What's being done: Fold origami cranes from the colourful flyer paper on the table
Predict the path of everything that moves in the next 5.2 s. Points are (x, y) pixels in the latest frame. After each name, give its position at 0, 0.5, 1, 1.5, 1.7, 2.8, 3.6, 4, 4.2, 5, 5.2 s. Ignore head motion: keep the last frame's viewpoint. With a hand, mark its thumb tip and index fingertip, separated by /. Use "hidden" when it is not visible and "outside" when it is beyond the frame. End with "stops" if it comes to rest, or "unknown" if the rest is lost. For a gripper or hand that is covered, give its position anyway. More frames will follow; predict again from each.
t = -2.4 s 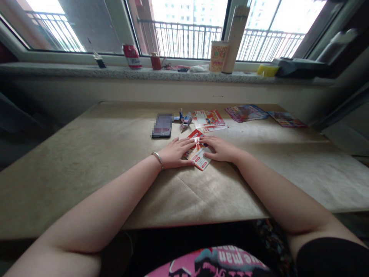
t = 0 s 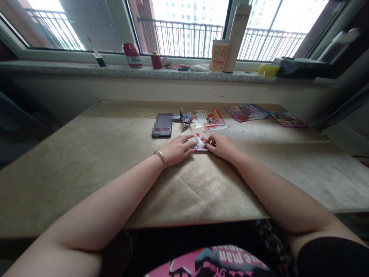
colourful square of flyer paper: (199, 144) (198, 146) (198, 149) (197, 148) (197, 149) (195, 148) (195, 147) (195, 148) (195, 149) (197, 152) (198, 153)
left hand: (194, 150)/(197, 144) (196, 154)/(199, 148) (194, 153)/(197, 149) (194, 150)/(196, 144) (193, 149)/(196, 145) (191, 138)/(192, 136) (194, 137)/(192, 135) (192, 138)/(193, 136) (192, 138)/(192, 137) (195, 141)/(196, 139) (197, 142)/(197, 140)
right hand: (205, 145)/(207, 144) (205, 149)/(206, 147) (203, 147)/(202, 144) (201, 147)/(200, 142) (202, 147)/(201, 144) (201, 143)/(197, 139) stops

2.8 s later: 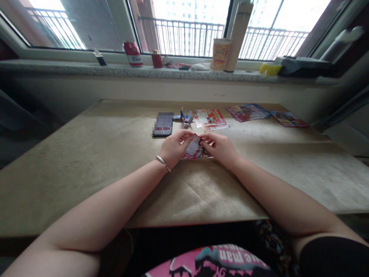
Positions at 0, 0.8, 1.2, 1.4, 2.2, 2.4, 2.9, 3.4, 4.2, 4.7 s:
colourful square of flyer paper: (195, 148) (196, 147) (196, 148) (196, 149) (198, 151) (199, 152) (203, 155) (207, 154) (208, 147) (209, 148)
left hand: (192, 138)/(193, 135) (194, 137)/(193, 135) (193, 137)/(193, 136) (193, 138)/(192, 137) (196, 141)/(196, 139) (197, 142)/(198, 140) (198, 147)/(199, 138) (203, 153)/(203, 152) (201, 157)/(205, 149) (199, 160)/(204, 154)
right hand: (202, 143)/(198, 139) (202, 140)/(198, 137) (202, 141)/(197, 138) (201, 142)/(197, 139) (200, 141)/(199, 139) (200, 141)/(199, 140) (202, 141)/(202, 142) (203, 142)/(204, 144) (206, 136)/(206, 137) (206, 136)/(207, 137)

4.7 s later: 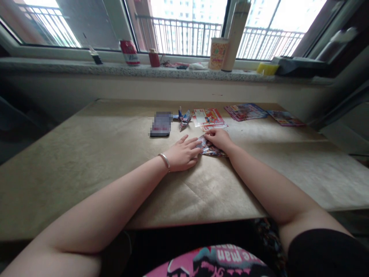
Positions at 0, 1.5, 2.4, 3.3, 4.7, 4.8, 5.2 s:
colourful square of flyer paper: (207, 148) (200, 143) stops
right hand: (205, 136)/(205, 136) (205, 152)/(203, 152) (208, 148)/(202, 151) (217, 149)/(212, 151) (231, 144)/(226, 145) (225, 138)/(220, 139) (203, 145)/(199, 139)

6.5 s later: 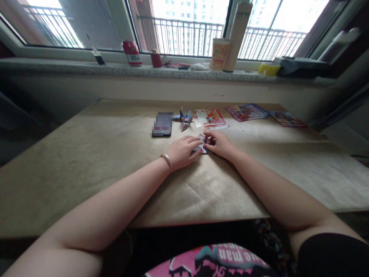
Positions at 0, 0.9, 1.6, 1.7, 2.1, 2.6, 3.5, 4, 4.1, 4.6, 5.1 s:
colourful square of flyer paper: (202, 145) (200, 149) (199, 146) (198, 146) (198, 146) (199, 145) (198, 142) (199, 138) stops
left hand: (200, 151)/(203, 143) (196, 146)/(196, 139) (195, 138)/(197, 135) (195, 138)/(195, 134) (195, 137)/(196, 134) (191, 141)/(194, 139) (196, 145)/(196, 140) (197, 148)/(200, 147) (197, 149)/(201, 147) (198, 152)/(202, 148) (190, 147)/(194, 150)
right hand: (204, 145)/(202, 135) (202, 140)/(201, 140) (200, 139)/(199, 136) (199, 139)/(198, 134) (201, 136)/(198, 135) (203, 137)/(201, 130) (199, 146)/(198, 140) (202, 145)/(202, 138) stops

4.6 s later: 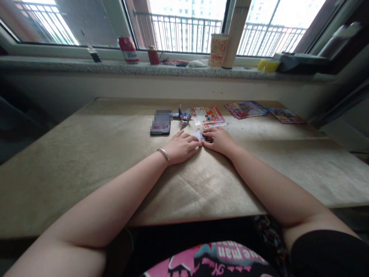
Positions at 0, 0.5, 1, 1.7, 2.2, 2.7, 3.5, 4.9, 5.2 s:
left hand: (197, 150)/(201, 146) (189, 145)/(193, 149) (181, 146)/(184, 149) (173, 146)/(177, 150) (175, 141)/(178, 143) (190, 146)/(191, 143) (195, 143)/(192, 144) (188, 138)/(184, 140) (191, 141)/(188, 142)
right hand: (202, 143)/(201, 136) (202, 143)/(201, 136) (202, 143)/(201, 137) (203, 143)/(202, 137) (203, 143)/(202, 136) (202, 145)/(199, 137) (199, 144)/(198, 145) (214, 136)/(212, 135) (200, 143)/(199, 143)

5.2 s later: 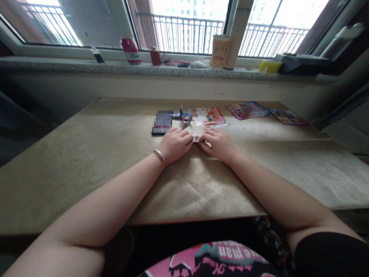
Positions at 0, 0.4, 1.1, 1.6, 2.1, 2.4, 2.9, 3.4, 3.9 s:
colourful square of flyer paper: (196, 138) (197, 138) (201, 138) (208, 135) (206, 137) (193, 147) (196, 150) (200, 149) (197, 145)
left hand: (192, 141)/(190, 142) (195, 144)/(193, 145) (190, 142)/(189, 144) (189, 142)/(187, 144) (189, 142)/(188, 144) (189, 143)/(192, 138) (192, 149)/(194, 138) (194, 157)/(197, 143) (193, 152)/(191, 141)
right hand: (201, 143)/(200, 143) (199, 144)/(199, 146) (212, 141)/(210, 142) (217, 139)/(216, 139) (217, 141)/(215, 143) (205, 148)/(204, 150) (208, 144)/(207, 144) (203, 151)/(201, 135) (199, 158)/(197, 138)

